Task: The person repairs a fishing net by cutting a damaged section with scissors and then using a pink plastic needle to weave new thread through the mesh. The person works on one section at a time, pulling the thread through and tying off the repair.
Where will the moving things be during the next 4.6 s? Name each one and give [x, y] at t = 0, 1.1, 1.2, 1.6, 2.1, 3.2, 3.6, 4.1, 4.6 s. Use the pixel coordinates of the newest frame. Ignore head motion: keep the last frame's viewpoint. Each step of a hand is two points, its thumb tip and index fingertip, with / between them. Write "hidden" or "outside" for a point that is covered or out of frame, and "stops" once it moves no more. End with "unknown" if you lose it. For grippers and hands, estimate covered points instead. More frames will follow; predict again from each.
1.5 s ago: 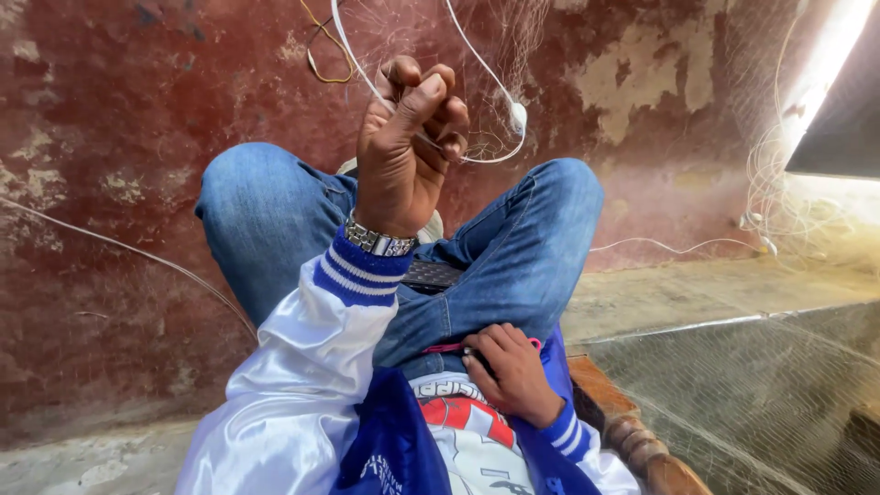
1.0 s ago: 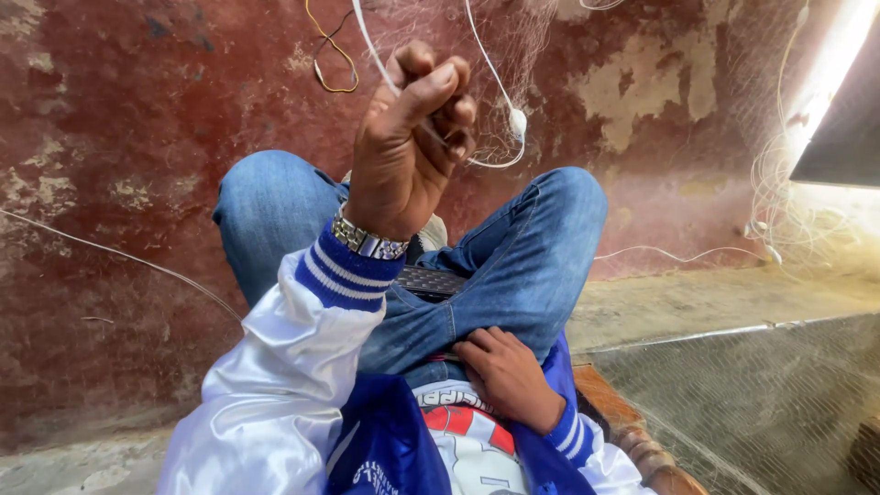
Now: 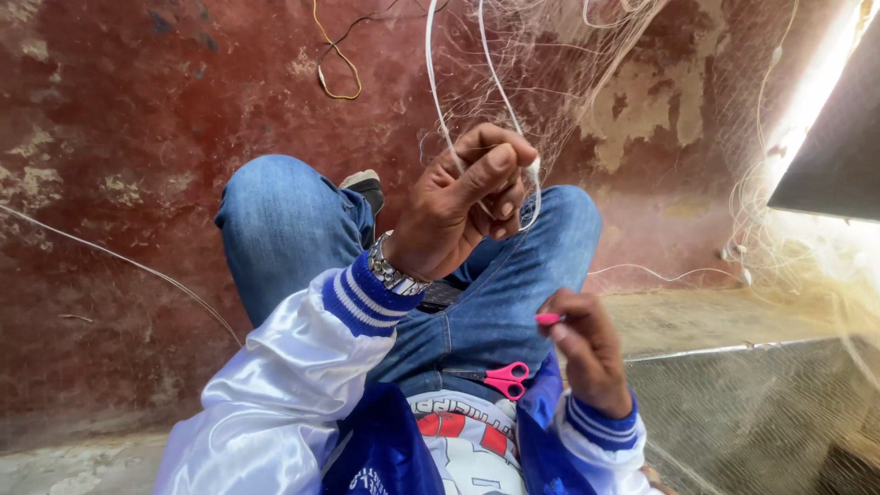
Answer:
pink plastic netting needle: [550, 319] [575, 202] [564, 194] [566, 196] [744, 243] [641, 228] [637, 209] [625, 206] [592, 179]
left hand: [508, 157]/[527, 160] [552, 216]/[507, 186] [556, 220]/[511, 188] [545, 204]/[500, 184] [533, 200]/[487, 179] [524, 180]/[496, 174] [524, 187]/[486, 173] [524, 191]/[485, 173] [526, 194]/[483, 178]
right hand: [558, 329]/[549, 322] [589, 223]/[607, 224] [573, 221]/[593, 223] [564, 226]/[600, 203] [723, 253]/[716, 242] [603, 206]/[604, 200] [595, 203]/[584, 199] [583, 199]/[573, 192] [598, 192]/[591, 178]

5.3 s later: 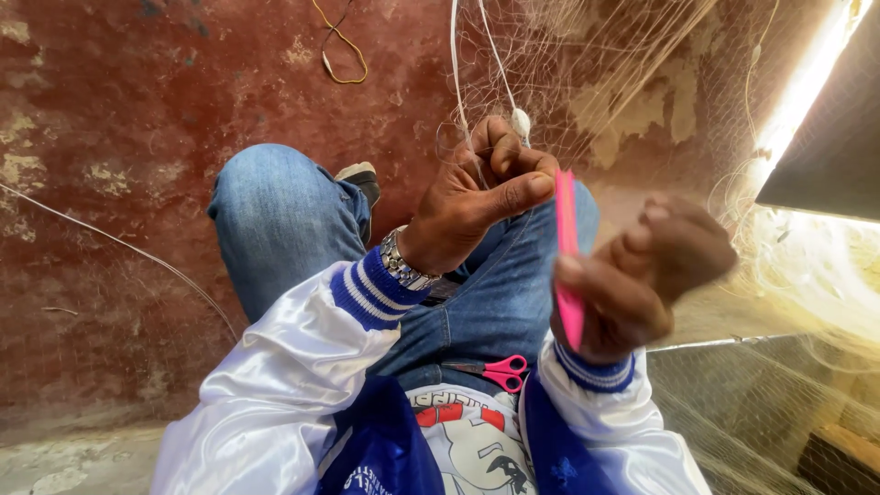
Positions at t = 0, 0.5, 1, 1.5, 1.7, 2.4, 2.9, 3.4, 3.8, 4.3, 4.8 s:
pink plastic netting needle: [568, 257] [562, 219] [572, 275] [687, 411] [616, 401] [592, 244] [551, 195] [560, 226] [702, 363] [750, 389] [695, 315]
left hand: [546, 182]/[499, 169] [546, 180]/[501, 167] [549, 183]/[500, 172] [550, 180]/[496, 171] [551, 182]/[516, 168] [529, 160]/[495, 162] [532, 163]/[501, 160] [549, 194]/[520, 188] [547, 183]/[534, 167] [546, 183]/[504, 180] [552, 168]/[504, 171]
right hand: [562, 259]/[577, 271] [563, 218]/[552, 215] [574, 294]/[560, 274] [683, 419]/[667, 389] [610, 401]/[593, 373] [611, 243]/[590, 230] [554, 199]/[547, 181] [556, 256]/[564, 231] [711, 372]/[708, 352] [766, 403]/[766, 379] [711, 311]/[713, 304]

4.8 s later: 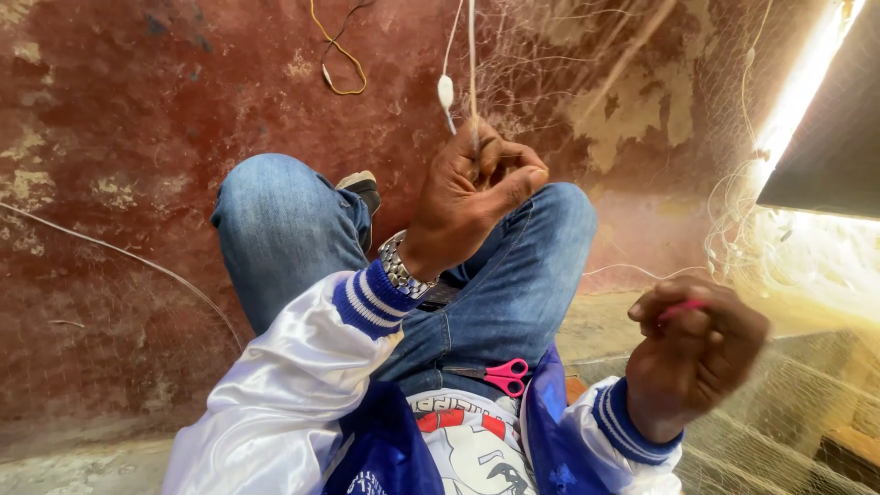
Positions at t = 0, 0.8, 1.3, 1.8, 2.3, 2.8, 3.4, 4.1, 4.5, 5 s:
pink plastic netting needle: [683, 311] [586, 270] [581, 264] [612, 252] [583, 170] [626, 173] [706, 186] [788, 334] [516, 274] [567, 185]
fishing net with white float line: [516, 69] [504, 58] [502, 63] [500, 63] [531, 68] [534, 63] [519, 61] [500, 47] [538, 51] [544, 59]
left hand: [540, 170]/[493, 174] [516, 146]/[470, 157] [518, 147]/[471, 158] [514, 147]/[468, 152] [527, 173]/[489, 184] [535, 186]/[503, 191] [523, 170]/[489, 186] [446, 126]/[408, 128] [518, 175]/[478, 162] [519, 177]/[477, 161]
right hand: [698, 306]/[701, 300] [578, 279]/[584, 261] [580, 269]/[579, 263] [618, 258]/[604, 247] [585, 183]/[586, 169] [627, 209]/[663, 181] [730, 211]/[723, 178] [823, 365]/[739, 345] [525, 287]/[497, 277] [557, 200]/[576, 149]

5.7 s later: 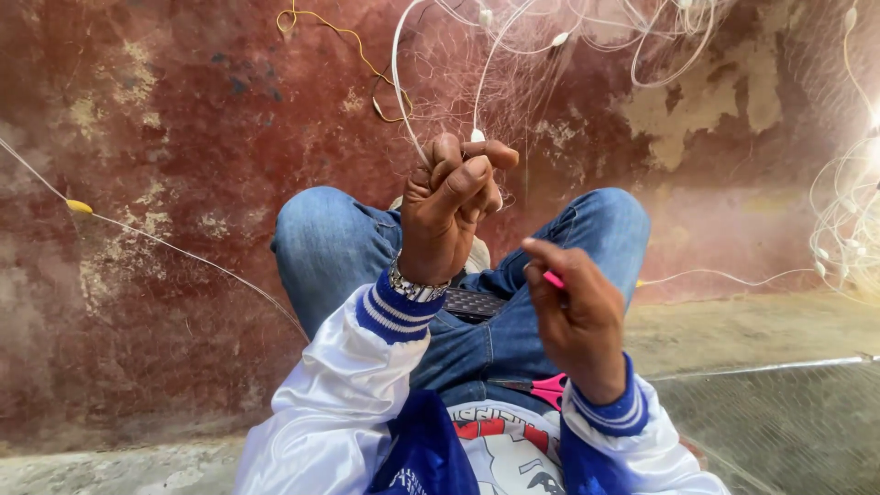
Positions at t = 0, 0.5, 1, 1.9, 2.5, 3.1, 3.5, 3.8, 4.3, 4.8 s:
pink plastic netting needle: [554, 281] [545, 292] [550, 302] [532, 187] [713, 268] [643, 267] [612, 229] [559, 212] [532, 203] [510, 246]
fishing net with white float line: [506, 80] [510, 78] [504, 78] [490, 81] [490, 85] [488, 76] [499, 83] [486, 86] [483, 86] [501, 87]
left hand: [483, 159]/[448, 189] [531, 191]/[472, 210] [535, 198]/[491, 220] [490, 168]/[479, 186] [509, 187]/[470, 194] [513, 170]/[471, 185] [476, 156]/[446, 170] [474, 164]/[445, 181] [495, 189]/[461, 203] [510, 197]/[510, 185]
right hand: [530, 267]/[527, 240] [521, 279]/[506, 263] [549, 315]/[508, 268] [544, 184]/[542, 174] [725, 264]/[721, 283] [640, 254]/[625, 240] [600, 223]/[596, 195] [564, 214]/[562, 197] [538, 211]/[547, 161] [505, 249]/[492, 242]

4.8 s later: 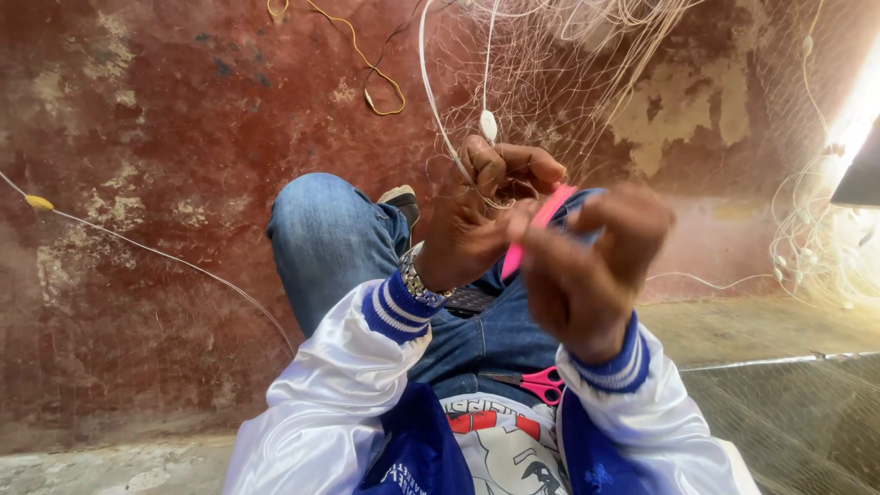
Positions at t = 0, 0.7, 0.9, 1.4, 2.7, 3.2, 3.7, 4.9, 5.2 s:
pink plastic netting needle: [536, 230] [594, 143] [563, 155] [787, 306] [548, 135] [540, 193] [774, 374] [554, 259] [555, 212]
fishing net with white float line: [525, 76] [506, 75] [498, 74] [504, 76] [502, 74] [497, 77] [499, 78] [510, 84] [510, 87]
left hand: [528, 185]/[527, 174] [504, 150]/[486, 157] [504, 152]/[495, 155] [515, 161]/[464, 164] [494, 142]/[463, 149] [495, 143]/[464, 150] [498, 175]/[470, 148] [505, 152]/[482, 155] [504, 158]/[477, 155]
right hand: [530, 234]/[519, 225] [598, 132]/[586, 129] [573, 145]/[561, 146] [808, 334]/[787, 315] [562, 132]/[552, 120] [540, 195]/[545, 165] [793, 409]/[672, 338] [570, 264]/[532, 255] [554, 217]/[537, 200]

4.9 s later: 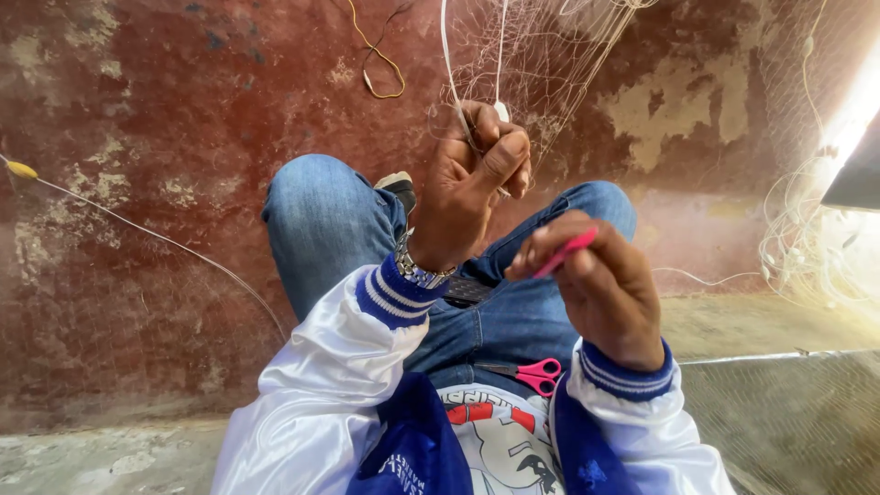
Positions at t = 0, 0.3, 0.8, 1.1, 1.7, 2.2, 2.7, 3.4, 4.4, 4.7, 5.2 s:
pink plastic netting needle: [565, 252] [565, 203] [555, 174] [546, 175] [565, 229] [604, 229] [719, 259] [566, 194] [543, 212] [537, 215] [534, 215]
pink-handled scissors: [527, 373] [527, 373] [527, 373] [527, 373] [527, 373] [527, 373] [527, 373] [527, 373] hidden hidden [615, 235]
fishing net with white float line: [527, 66] [525, 69] [523, 69] [524, 70] [537, 64] [537, 67] [548, 70] [552, 70] [565, 56] [560, 59] [556, 63]
left hand: [518, 139]/[493, 141] [515, 144]/[487, 141] [517, 140]/[494, 134] [515, 140]/[494, 134] [535, 151]/[505, 151] [531, 145]/[502, 143] [532, 157]/[509, 154] [555, 193]/[557, 165] [521, 170]/[520, 164] [523, 184]/[520, 166] [520, 179]/[520, 166]
right hand: [582, 257]/[541, 246] [565, 208]/[547, 190] [552, 172]/[546, 151] [550, 175]/[543, 157] [563, 249]/[556, 221] [581, 229]/[581, 214] [663, 259]/[647, 261] [575, 223]/[582, 209] [497, 363]/[504, 366] [529, 370]/[520, 362] [604, 230]/[591, 217]

